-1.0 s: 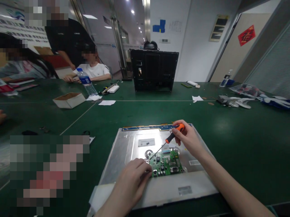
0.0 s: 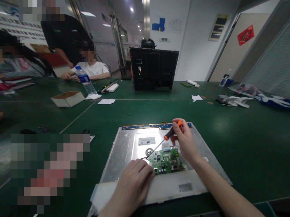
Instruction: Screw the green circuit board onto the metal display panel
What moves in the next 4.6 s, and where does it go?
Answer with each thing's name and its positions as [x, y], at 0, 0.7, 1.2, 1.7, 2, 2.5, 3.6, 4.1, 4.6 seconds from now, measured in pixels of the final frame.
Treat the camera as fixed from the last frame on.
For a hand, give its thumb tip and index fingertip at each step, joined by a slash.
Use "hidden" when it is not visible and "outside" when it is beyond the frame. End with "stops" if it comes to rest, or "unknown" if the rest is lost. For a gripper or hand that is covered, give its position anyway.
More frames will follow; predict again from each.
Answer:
orange and black screwdriver: [169, 135] [167, 141] [168, 141] [169, 148] [167, 151] [165, 151] [160, 156] [159, 155] [159, 153]
right hand: [172, 123]/[172, 123] [168, 128]/[169, 126] [172, 132]/[172, 131] [165, 146]/[167, 143] [160, 155]/[163, 149] [157, 160]/[158, 141] [158, 163]/[156, 144] [159, 164]/[156, 144] [158, 163]/[157, 141]

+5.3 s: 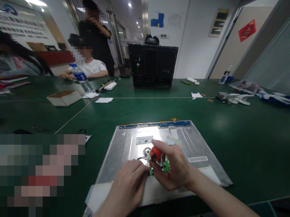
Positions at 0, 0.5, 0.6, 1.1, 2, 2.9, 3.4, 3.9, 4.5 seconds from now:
right hand: [155, 165]/[152, 142] [154, 162]/[151, 143] [154, 163]/[151, 144] [155, 163]/[153, 145] [154, 165]/[151, 147] [152, 167]/[150, 146] [154, 164]/[150, 146] [156, 165]/[151, 145] [153, 166]/[149, 148]

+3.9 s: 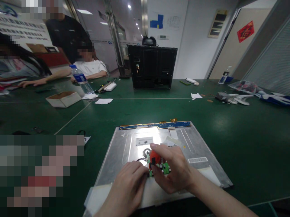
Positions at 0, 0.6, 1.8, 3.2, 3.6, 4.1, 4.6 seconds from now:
right hand: [156, 167]/[150, 147] [153, 168]/[148, 149] [150, 169]/[147, 153] [151, 168]/[148, 151] [155, 166]/[149, 149] [152, 170]/[149, 150] [151, 168]/[148, 152]

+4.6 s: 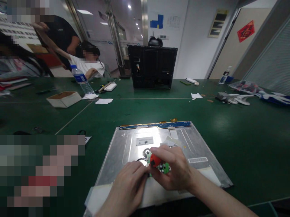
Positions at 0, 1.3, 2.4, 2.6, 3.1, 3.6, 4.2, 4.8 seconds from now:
right hand: [151, 168]/[148, 152] [153, 166]/[150, 150] [155, 166]/[151, 146] [153, 165]/[150, 150] [155, 169]/[150, 149] [151, 169]/[148, 151] stops

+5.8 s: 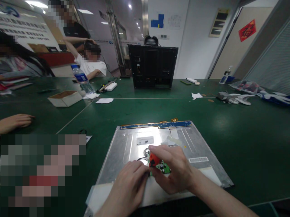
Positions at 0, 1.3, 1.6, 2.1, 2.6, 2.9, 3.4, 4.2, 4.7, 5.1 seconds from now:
right hand: [154, 169]/[148, 150] [154, 169]/[146, 151] [154, 167]/[148, 152] [151, 170]/[148, 154] [153, 168]/[150, 151] [151, 166]/[148, 144] [149, 167]/[146, 147] [152, 165]/[149, 145] [150, 168]/[149, 153] [153, 168]/[151, 151]

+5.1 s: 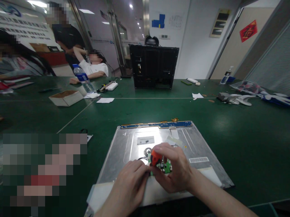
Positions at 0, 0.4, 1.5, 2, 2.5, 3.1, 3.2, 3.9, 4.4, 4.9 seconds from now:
orange and black screwdriver: [156, 158] [152, 160] [155, 156] [152, 155] [153, 155] [154, 155] [157, 154] [149, 151] [153, 153] [150, 158]
left hand: [144, 174]/[151, 177] [144, 173]/[151, 175] [144, 173]/[151, 176] [145, 173]/[151, 177] [144, 173]/[152, 175] [144, 173]/[151, 177] [144, 174]/[151, 176] [146, 178]/[151, 178] stops
right hand: [154, 168]/[152, 151] [152, 165]/[148, 153] [153, 165]/[150, 149] [154, 165]/[148, 147] [152, 164]/[149, 146] [153, 162]/[149, 143] [155, 163]/[152, 142] [148, 161]/[140, 139] [146, 158]/[150, 136] [147, 164]/[145, 147]

